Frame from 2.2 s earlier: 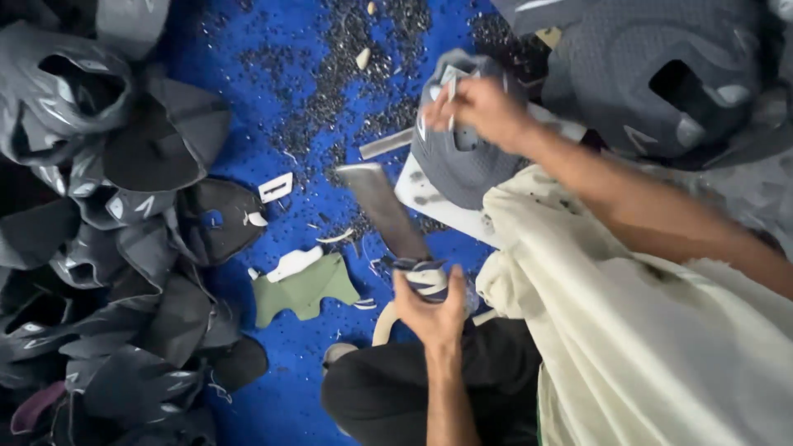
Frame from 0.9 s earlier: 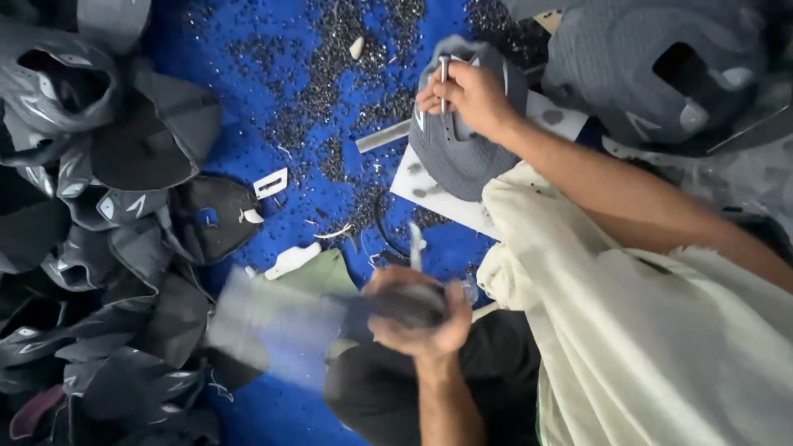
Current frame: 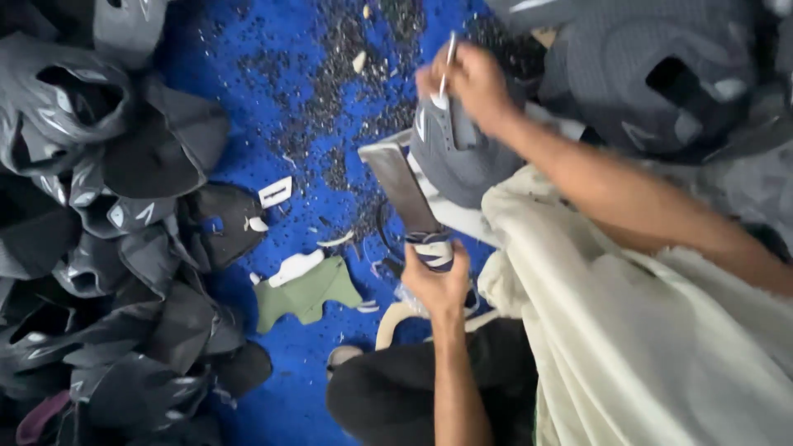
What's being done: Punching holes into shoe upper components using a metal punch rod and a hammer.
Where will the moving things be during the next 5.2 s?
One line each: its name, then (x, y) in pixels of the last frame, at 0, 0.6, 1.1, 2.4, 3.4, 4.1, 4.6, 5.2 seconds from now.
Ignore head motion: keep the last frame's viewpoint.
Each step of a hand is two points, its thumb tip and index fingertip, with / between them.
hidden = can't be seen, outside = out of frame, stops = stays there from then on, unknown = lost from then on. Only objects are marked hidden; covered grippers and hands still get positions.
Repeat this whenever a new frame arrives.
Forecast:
flat metal hammer bar with cloth-wrapped handle: (413, 211) (429, 178) (468, 327) (468, 327) (463, 298) (455, 271) (366, 414) (333, 385)
metal punch rod: (447, 66) (438, 90) outside (481, 2) (471, 123) (473, 157) (474, 109) (470, 97)
grey shoe upper: (535, 12) (535, 12) outside (432, 40) (464, 136) stops
left hand: (458, 236)/(435, 230) (457, 228)/(431, 216) (433, 202)/(397, 190) (392, 96)/(393, 53) (491, 329)/(443, 295) (487, 273)/(458, 267) (478, 330)/(443, 328) (470, 284)/(437, 275)
right hand: (437, 68)/(433, 74) (437, 96)/(429, 92) outside (473, 26)/outside (469, 129)/(466, 130) (472, 155)/(452, 145) (467, 111)/(463, 117) (464, 97)/(456, 101)

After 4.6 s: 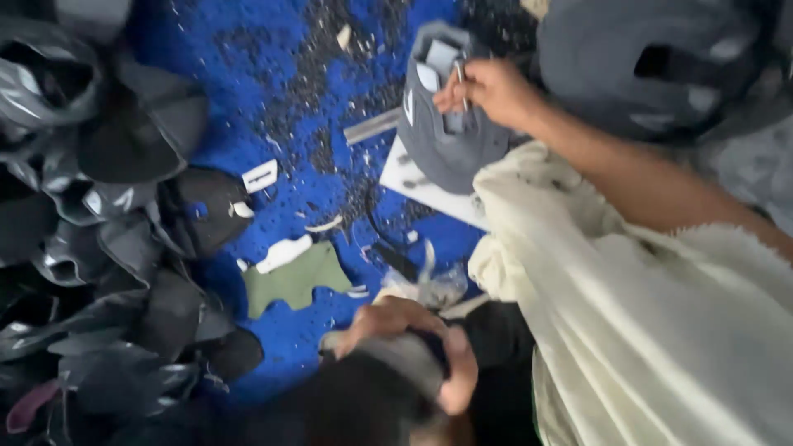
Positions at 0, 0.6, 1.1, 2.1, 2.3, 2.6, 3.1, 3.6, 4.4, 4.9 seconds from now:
flat metal hammer bar with cloth-wrapped handle: (347, 403) (315, 375) (334, 291) (416, 210) (348, 250) (374, 403) (377, 373) (383, 363) (382, 199) (420, 208)
metal punch rod: (462, 87) (457, 74) (456, 58) (476, 15) (428, 100) (428, 107) (426, 100) (428, 86) (434, 33) (451, 56)
left hand: (464, 315)/(428, 314) (457, 268)/(423, 259) (455, 251)/(413, 247) (462, 241)/(433, 236) (442, 268)/(404, 269) (393, 301)/(404, 288) (444, 250)/(416, 257) (445, 242)/(410, 242) (441, 232)/(412, 230) (453, 253)/(423, 237)
right hand: (455, 89)/(451, 96) (452, 74)/(444, 79) (447, 57)/(442, 63) (464, 14)/(463, 22) (428, 103)/(421, 105) (423, 116)/(418, 119) (423, 109)/(416, 112) (425, 94)/(418, 96) (424, 37)/(423, 47) (450, 53)/(439, 58)

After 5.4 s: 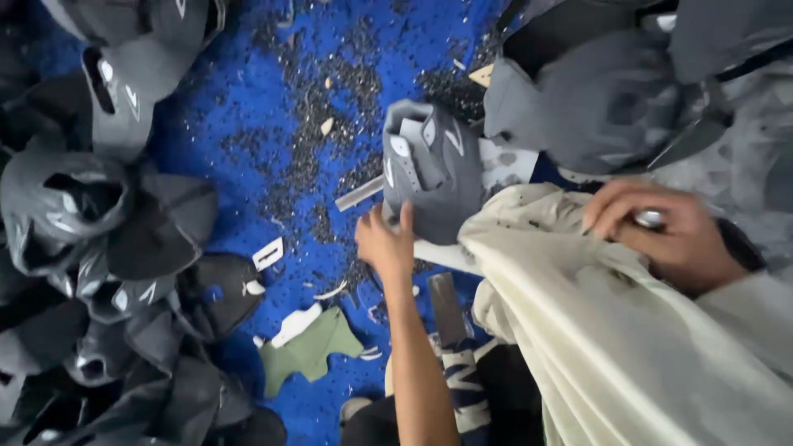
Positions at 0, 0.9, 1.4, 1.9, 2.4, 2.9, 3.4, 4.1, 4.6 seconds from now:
flat metal hammer bar with cloth-wrapped handle: (456, 347) (456, 347) (456, 347) (456, 347) (445, 329) (398, 365) (416, 276) (381, 289) (417, 245)
metal punch rod: (648, 219) (499, 196) (475, 182) (456, 172) (440, 163) (440, 178) (442, 195) (436, 158) hidden
grey shoe upper: (613, 105) (447, 255) (408, 137) (429, 168) (432, 175) stops
left hand: (411, 207)/(375, 205) (409, 255)/(389, 242) (380, 192)/(386, 163) (452, 265)/(453, 229) (482, 359)/(437, 341) (473, 353)/(418, 326) (472, 294)/(446, 288) (461, 312)/(430, 309) (473, 273)/(449, 278)
right hand: (611, 223)/(606, 223) (503, 225)/(456, 199) (417, 95)/(407, 93) (484, 193)/(463, 170) (432, 168)/(430, 168) (437, 181)/(422, 178) (442, 198)/(424, 188) (432, 153)/(430, 158) (443, 176)/(426, 172)

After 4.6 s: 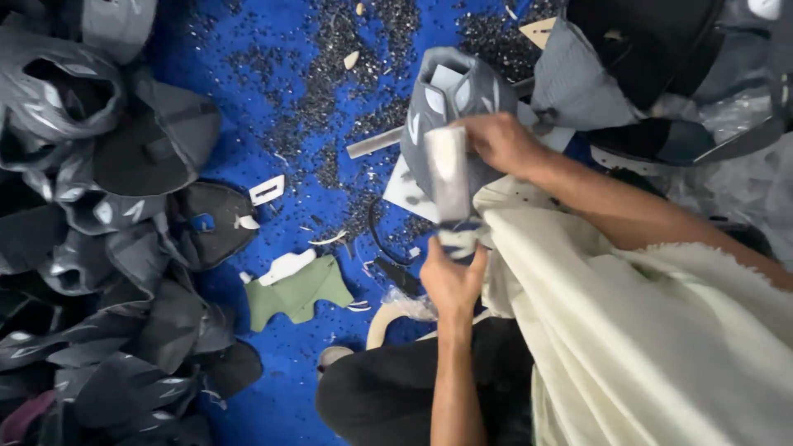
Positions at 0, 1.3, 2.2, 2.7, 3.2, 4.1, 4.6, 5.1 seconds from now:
flat metal hammer bar with cloth-wrapped handle: (451, 198) (343, 278) (375, 413) (360, 389) (383, 369) (385, 273) (458, 274) (490, 332)
metal punch rod: hidden (459, 66) (434, 130) (439, 117) (438, 104) (442, 72) (499, 53) (628, 88)
grey shoe upper: (456, 126) (456, 126) (456, 126) (456, 126) (456, 126) (456, 126) (456, 126) (477, 86)
left hand: (483, 243)/(455, 244) (477, 265)/(423, 249) (432, 369)/(391, 354) (448, 292)/(409, 285) (456, 254)/(427, 250) (457, 253)/(408, 251) (467, 315)/(448, 308) (424, 88)/(401, 81)
right hand: (467, 135)/(449, 128) (452, 61)/(450, 67) (430, 133)/(425, 137) (435, 122)/(430, 125) (431, 111)/(427, 110) (432, 69)/(429, 78) (495, 54)/(480, 58) (599, 106)/(620, 72)

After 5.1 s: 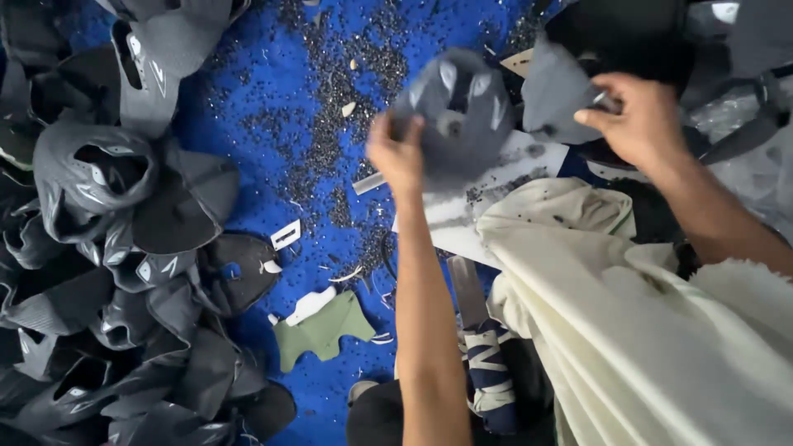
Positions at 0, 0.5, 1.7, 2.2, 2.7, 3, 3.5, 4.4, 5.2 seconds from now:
flat metal hammer bar with cloth-wrapped handle: (478, 337) (478, 337) (478, 337) (466, 338) (381, 432) (416, 272) (395, 384) (314, 396) (436, 205)
metal punch rod: (602, 100) hidden hidden (465, 161) (458, 177) (466, 120) (457, 166) (450, 118) (452, 120)
grey shoe upper: (589, 77) (433, 170) (446, 167) stops
left hand: (408, 125)/(387, 121) (395, 192)/(360, 182) (477, 260)/(468, 227) (503, 364)/(453, 333) (480, 334)/(446, 318) (480, 304)/(452, 295) (486, 291)/(446, 288) (460, 295)/(426, 301) (480, 248)/(447, 237)
right hand: (577, 120)/(591, 86) (482, 246)/(468, 232) (491, 175)/(485, 163) (455, 158)/(453, 157) (461, 176)/(439, 174) (457, 136)/(459, 144) (454, 167)/(445, 166) (442, 117)/(441, 121) (451, 124)/(441, 118)

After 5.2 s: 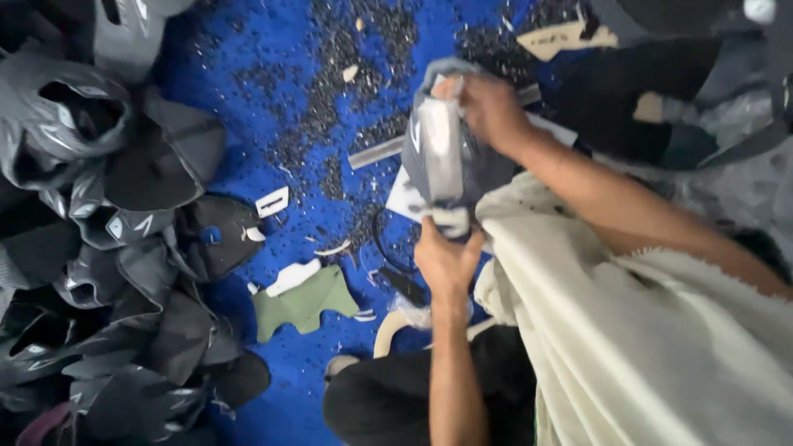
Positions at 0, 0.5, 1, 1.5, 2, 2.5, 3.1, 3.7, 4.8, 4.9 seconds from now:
flat metal hammer bar with cloth-wrapped handle: (444, 173) (309, 434) (356, 261) (364, 257) (362, 250) (337, 248) (458, 338) (456, 316) stops
metal punch rod: (457, 89) (428, 125) (427, 116) (435, 100) (432, 86) (432, 72) (550, 42) (740, 10) hidden hidden
grey shoe upper: (461, 139) (461, 139) (461, 139) (461, 139) (461, 139) (461, 139) (461, 139) (109, 105) hidden hidden
grey shoe upper: (669, 15) (669, 15) (669, 15) (669, 15) (669, 15) (669, 15) (669, 15) outside (451, 145) (454, 138)
left hand: (476, 226)/(442, 213) (443, 342)/(383, 335) (440, 281)/(407, 287) (448, 273)/(415, 264) (451, 264)/(417, 273) (437, 258)/(401, 257) (459, 334)/(429, 324) (307, 176)/(306, 172) (434, 214)/(449, 179) (440, 218)/(451, 186)
right hand: (456, 94)/(446, 86) (421, 145)/(420, 148) (421, 116)/(417, 120) (427, 101)/(424, 105) (423, 85)/(420, 90) (421, 69)/(417, 74) (564, 23)/(540, 19) (711, 31)/(748, 7) (525, 146)/(477, 132) (520, 182)/(483, 159)

